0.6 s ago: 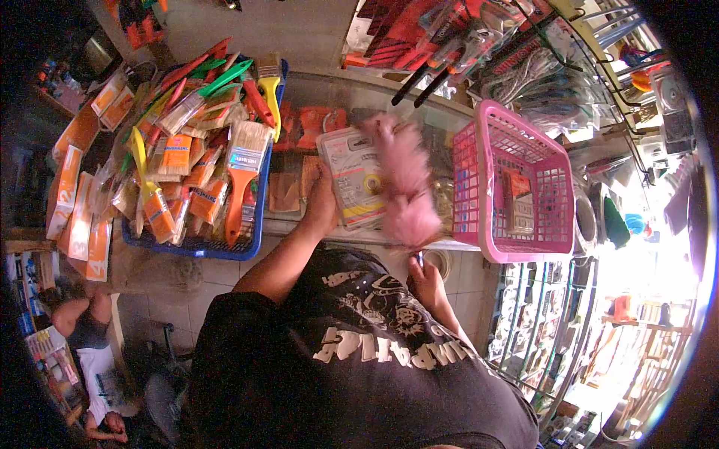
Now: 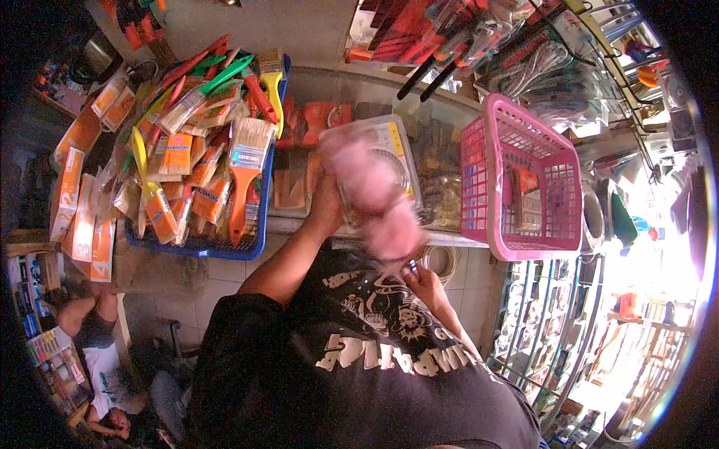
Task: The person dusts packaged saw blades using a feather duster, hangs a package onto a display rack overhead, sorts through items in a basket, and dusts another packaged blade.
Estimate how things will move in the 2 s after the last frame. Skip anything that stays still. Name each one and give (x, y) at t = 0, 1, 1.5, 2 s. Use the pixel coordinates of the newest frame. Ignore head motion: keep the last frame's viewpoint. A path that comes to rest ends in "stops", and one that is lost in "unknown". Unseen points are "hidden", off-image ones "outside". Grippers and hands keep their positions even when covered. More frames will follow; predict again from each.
pink feather duster: (376, 200) (415, 182) (416, 182) (403, 193)

